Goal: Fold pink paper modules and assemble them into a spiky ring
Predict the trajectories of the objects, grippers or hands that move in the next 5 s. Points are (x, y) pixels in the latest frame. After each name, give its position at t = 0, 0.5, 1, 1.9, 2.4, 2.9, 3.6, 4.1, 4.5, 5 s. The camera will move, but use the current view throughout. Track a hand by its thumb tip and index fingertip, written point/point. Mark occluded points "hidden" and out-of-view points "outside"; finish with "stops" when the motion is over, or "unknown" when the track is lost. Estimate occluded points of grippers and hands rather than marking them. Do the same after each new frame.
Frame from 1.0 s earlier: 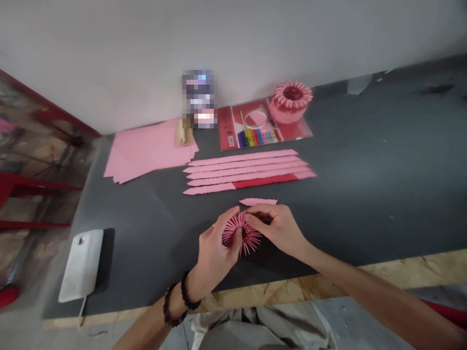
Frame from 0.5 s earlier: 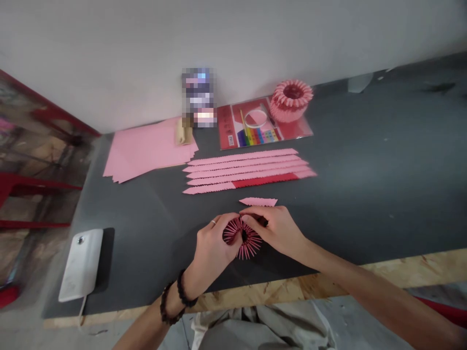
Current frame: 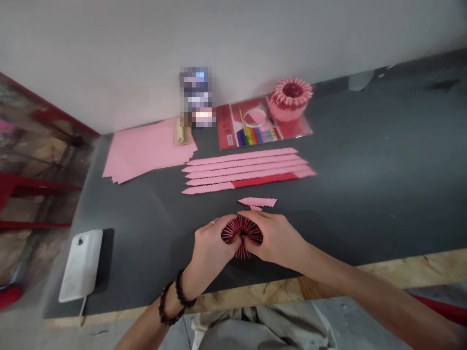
spiky pink paper ring: (242, 236) (240, 236) (238, 214) (228, 222) (229, 214) (240, 227) (235, 239) (234, 238) (236, 243) (232, 226)
left hand: (229, 233)/(238, 219) (233, 228)/(237, 214) (238, 221)/(237, 207) (234, 226)/(231, 210) (230, 219)/(227, 203) (225, 212)/(249, 217) (226, 214)/(232, 226) unknown
right hand: (248, 235)/(237, 216) (245, 223)/(239, 218) (252, 206)/(251, 205) (241, 227)/(236, 214) (239, 229)/(236, 202) (243, 223)/(237, 209) (238, 238)/(231, 222) (238, 235)/(232, 222) (239, 232)/(233, 221) (244, 220)/(241, 217)

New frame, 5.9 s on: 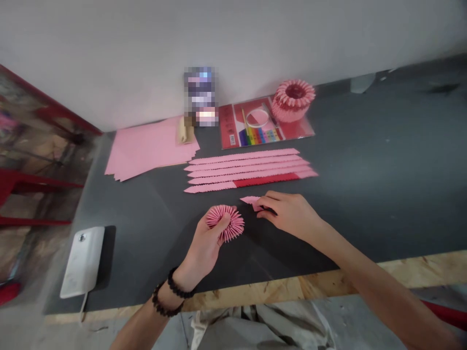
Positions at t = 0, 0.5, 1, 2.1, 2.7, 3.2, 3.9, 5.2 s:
spiky pink paper ring: (225, 223) (232, 229) (235, 230) (234, 231) (233, 228) (235, 234) stops
small folded pink paper module: (258, 208) (251, 209) (249, 209) (249, 211) (248, 214) (248, 219) hidden hidden
small folded pink paper module: hidden hidden hidden hidden hidden hidden (256, 207) (248, 217)
left hand: (232, 212)/(231, 209) (237, 216)/(237, 218) (243, 223)/(240, 220) (242, 223)/(242, 217) (242, 223)/(241, 218) (246, 227)/(243, 223) (243, 225)/(241, 216) (245, 225)/(242, 220)
right hand: (257, 211)/(251, 207) (253, 210)/(250, 211) (248, 215)/(261, 216) (249, 211)/(245, 203) (249, 215)/(248, 212) (251, 214)/(249, 212) (259, 206)/(253, 202) (249, 212)/(245, 212)

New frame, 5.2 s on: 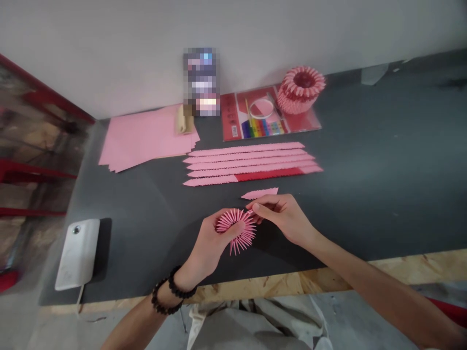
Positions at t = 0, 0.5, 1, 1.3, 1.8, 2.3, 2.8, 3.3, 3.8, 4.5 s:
right hand: (251, 207)/(247, 207) (251, 206)/(246, 206) (251, 206)/(246, 206) (253, 204)/(248, 204) (251, 206)/(246, 206) (250, 207)/(246, 207) (250, 210)/(250, 207) (247, 216)/(251, 215) (249, 221)/(253, 222) (265, 201)/(259, 204)

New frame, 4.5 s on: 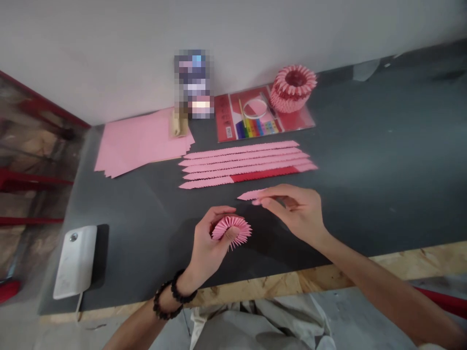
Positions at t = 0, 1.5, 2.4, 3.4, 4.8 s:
spiky pink paper ring: (232, 230) (230, 231) (226, 224) (222, 223) (224, 221)
short strip of stacked pink paper modules: (255, 193) (255, 193) (255, 193) (252, 206) (266, 190)
small folded pink paper module: (256, 202) (240, 218) hidden hidden hidden
left hand: (240, 225)/(234, 213) (241, 224)/(237, 215) (230, 212)/(231, 209) (227, 212)/(228, 211) (228, 214)/(223, 205)
right hand: (260, 202)/(254, 204) (243, 219)/(242, 215) (253, 199)/(247, 200) (245, 211)/(243, 204) (261, 193)/(258, 197)

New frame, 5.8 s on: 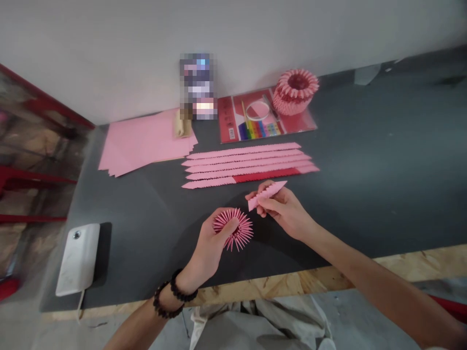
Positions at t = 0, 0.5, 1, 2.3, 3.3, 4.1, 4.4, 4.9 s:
short strip of stacked pink paper modules: (267, 193) (265, 196) (262, 195) (255, 201) stops
left hand: (238, 217)/(238, 215) (245, 223)/(242, 214) (243, 221)/(240, 215) (242, 223)/(239, 214) (246, 224)/(244, 218) stops

